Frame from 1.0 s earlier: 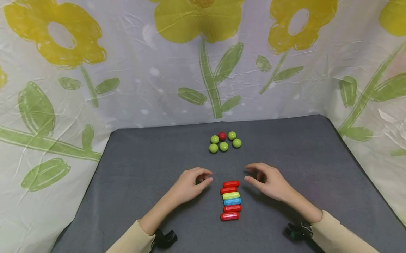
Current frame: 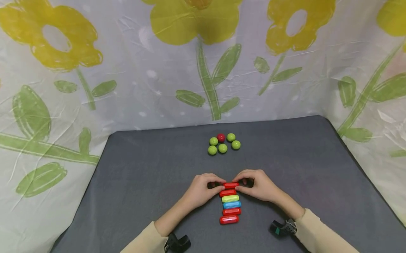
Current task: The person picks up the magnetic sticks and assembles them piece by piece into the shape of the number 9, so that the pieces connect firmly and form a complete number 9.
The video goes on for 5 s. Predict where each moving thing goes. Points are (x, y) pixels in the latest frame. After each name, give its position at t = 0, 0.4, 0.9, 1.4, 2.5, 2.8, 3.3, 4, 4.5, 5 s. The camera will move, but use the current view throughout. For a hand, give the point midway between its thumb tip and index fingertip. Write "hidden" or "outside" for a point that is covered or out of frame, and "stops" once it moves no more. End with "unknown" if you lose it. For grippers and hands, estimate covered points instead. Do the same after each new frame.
red magnetic stick: (231, 185) (226, 170) (224, 167) (225, 167) (224, 164) (224, 164) (224, 164) (225, 161) stops
green magnetic ball: (236, 145) (236, 145) (236, 145) (236, 144) (236, 162) stops
green magnetic ball: (212, 150) (212, 150) (212, 150) (212, 150) (212, 150) (212, 150) (212, 151) (212, 162) stops
left hand: (221, 184) (218, 169) (217, 165) (217, 165) (215, 161) (207, 149) (208, 150) (208, 161) (209, 160) (224, 186)
right hand: (228, 184) (223, 170) (232, 145) (229, 144) (228, 162) stops

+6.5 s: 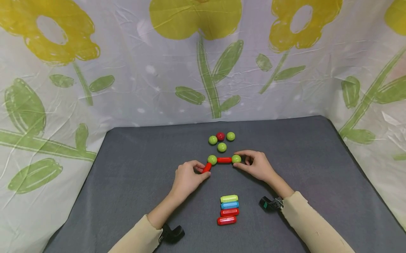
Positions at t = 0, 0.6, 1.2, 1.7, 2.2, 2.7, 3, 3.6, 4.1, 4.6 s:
green magnetic ball: (221, 147) (221, 147) (221, 147) (222, 147) (224, 146) (220, 180) (217, 182) (216, 182) stops
left hand: (203, 170) (210, 162) (212, 165) (211, 164) (210, 164) (209, 161) (210, 160) (210, 166) stops
right hand: (229, 159) (229, 159) (230, 154) (218, 146) (217, 147) (215, 180) (212, 182) (212, 183) (216, 181) (226, 193)

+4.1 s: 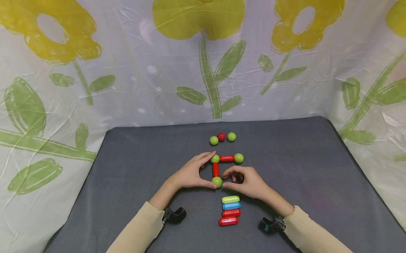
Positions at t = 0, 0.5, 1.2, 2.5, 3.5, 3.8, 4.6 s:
yellow-green magnetic stick: (230, 200) (230, 200) (230, 190) (229, 180) stops
blue magnetic stick: (232, 206) (232, 206) (232, 206) (232, 206) (232, 206) (231, 207) (236, 179)
left hand: (212, 167) (210, 165) (210, 165) (214, 151) (229, 156) stops
right hand: (218, 181) (228, 194) (229, 189) (228, 179) (229, 200) (228, 206) (232, 179)

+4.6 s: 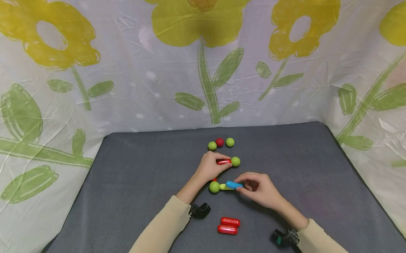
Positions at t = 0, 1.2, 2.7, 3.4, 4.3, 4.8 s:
blue magnetic stick: (235, 185) (237, 172) stops
green magnetic ball: (230, 142) (230, 142) (231, 142) (249, 177) (243, 186) (242, 186)
left hand: (227, 160) (227, 160) (227, 160) (226, 160) (225, 187) (225, 187)
right hand: (230, 185) (233, 177) (224, 141) (242, 176) (236, 186) (235, 187)

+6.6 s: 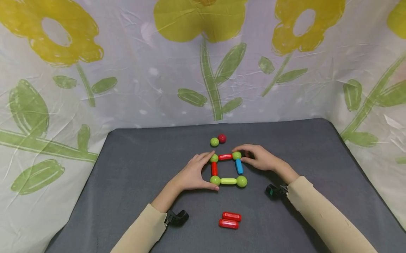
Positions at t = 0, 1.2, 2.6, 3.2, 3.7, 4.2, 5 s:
red magnetic stick: (232, 216) (232, 216) (232, 216) (233, 217) (255, 189) (254, 188) (243, 191)
right hand: (231, 155) (232, 167) (226, 207) (227, 216) (247, 189) (247, 187) (237, 193)

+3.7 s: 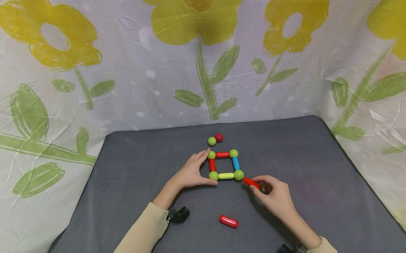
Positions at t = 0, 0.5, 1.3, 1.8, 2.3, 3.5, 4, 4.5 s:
red magnetic stick: (252, 184) (252, 184) (241, 187) stops
red magnetic ball: (219, 138) (219, 138) (219, 138) (219, 138) (219, 138) (222, 137) (245, 166) (250, 205)
right hand: (244, 184) (245, 183) (235, 189) (235, 189) (229, 196) (215, 137) (237, 165) (242, 204)

